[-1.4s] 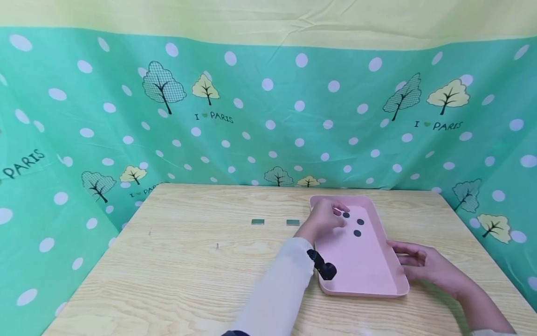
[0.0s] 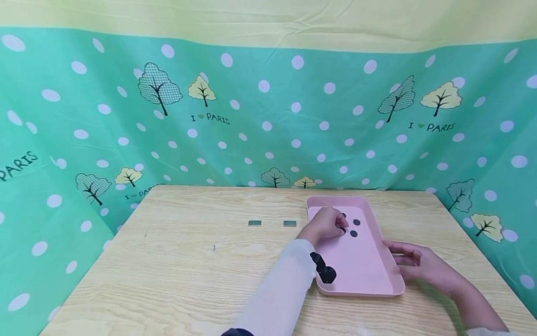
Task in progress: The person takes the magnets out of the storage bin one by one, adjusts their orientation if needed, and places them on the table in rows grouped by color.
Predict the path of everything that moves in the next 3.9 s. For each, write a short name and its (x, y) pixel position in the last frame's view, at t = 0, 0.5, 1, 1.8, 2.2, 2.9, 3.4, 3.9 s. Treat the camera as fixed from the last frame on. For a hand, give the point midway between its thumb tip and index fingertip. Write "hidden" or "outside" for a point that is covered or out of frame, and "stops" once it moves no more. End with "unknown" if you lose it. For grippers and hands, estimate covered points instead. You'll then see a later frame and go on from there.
round black magnet: (343, 230) (348, 225) (348, 222) (335, 220) (325, 220) (307, 222) (297, 230) (298, 238)
left hand: (344, 232) (351, 228) (350, 226) (339, 222) (327, 222) (308, 224) (298, 233) (298, 243)

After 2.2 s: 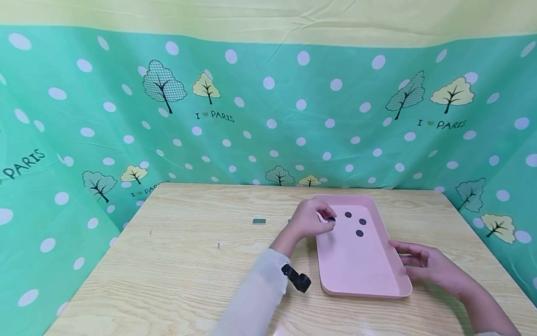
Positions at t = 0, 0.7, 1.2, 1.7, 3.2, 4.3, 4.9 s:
round black magnet: (331, 219) (312, 221) (302, 230) (303, 238) hidden (302, 240) (302, 240)
left hand: (333, 221) (313, 223) (303, 232) (303, 242) (305, 240) (328, 227) (344, 224)

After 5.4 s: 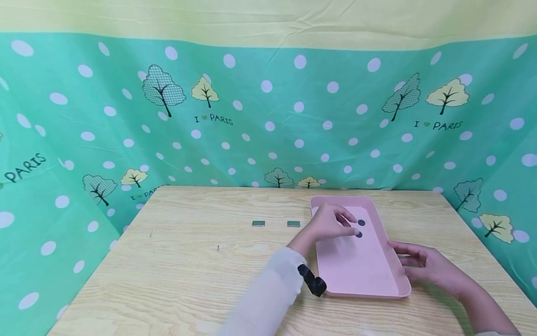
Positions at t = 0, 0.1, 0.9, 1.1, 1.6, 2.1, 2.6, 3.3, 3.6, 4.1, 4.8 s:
round black magnet: (358, 234) (358, 234) (358, 234) (358, 234) (358, 240) (358, 241) (358, 235) (360, 230) (359, 230) (354, 229) (337, 232)
left hand: (356, 229) (357, 229) (364, 235) (363, 236) (359, 243) (360, 245) (361, 240) (362, 234) (361, 234) (355, 233) (338, 235)

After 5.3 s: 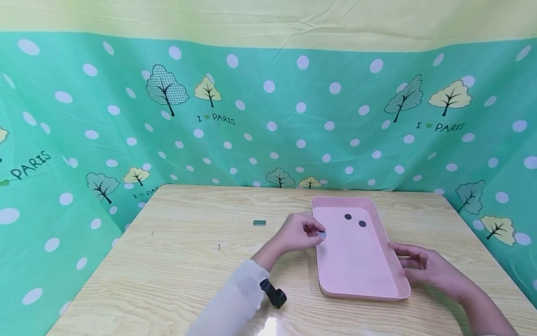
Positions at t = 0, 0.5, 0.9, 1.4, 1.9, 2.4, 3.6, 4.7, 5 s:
round black magnet: (321, 233) (308, 238) (295, 239) (280, 238) (274, 240) (278, 240) (283, 242) stops
left hand: (322, 237) (308, 240) (295, 242) (278, 242) (273, 243) (277, 244) (287, 237) (321, 227) (331, 224)

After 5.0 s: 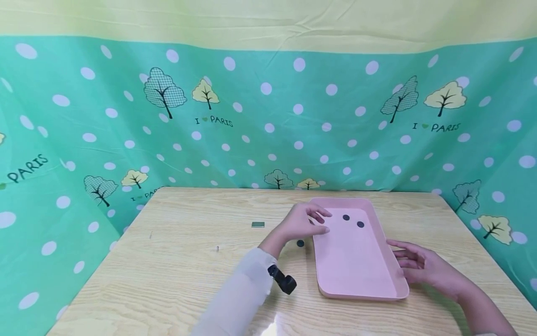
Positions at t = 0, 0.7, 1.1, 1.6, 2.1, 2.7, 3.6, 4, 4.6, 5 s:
round black magnet: (346, 217) (346, 217) (346, 217) (346, 217) (346, 217) (345, 226) (354, 228) (352, 227) (347, 228) (344, 229)
left hand: (328, 225) (348, 219) (351, 219) (353, 219) (349, 222) (348, 231) (356, 231) (355, 230) (351, 232) (347, 233)

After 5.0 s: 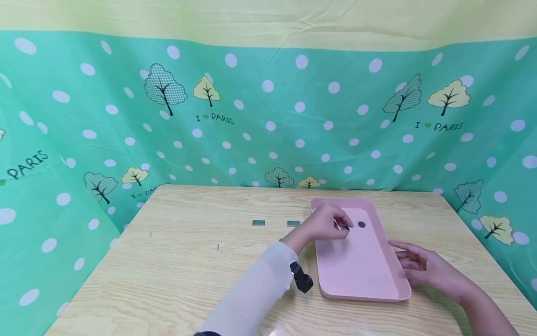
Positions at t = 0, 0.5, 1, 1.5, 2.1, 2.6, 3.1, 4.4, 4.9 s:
round black magnet: (345, 229) (336, 232) (329, 236) (317, 236) (300, 240) (283, 238) (268, 238) (264, 241) (264, 241)
left hand: (348, 232) (339, 235) (330, 239) (318, 240) (301, 243) (284, 241) (268, 242) (263, 244) (263, 243)

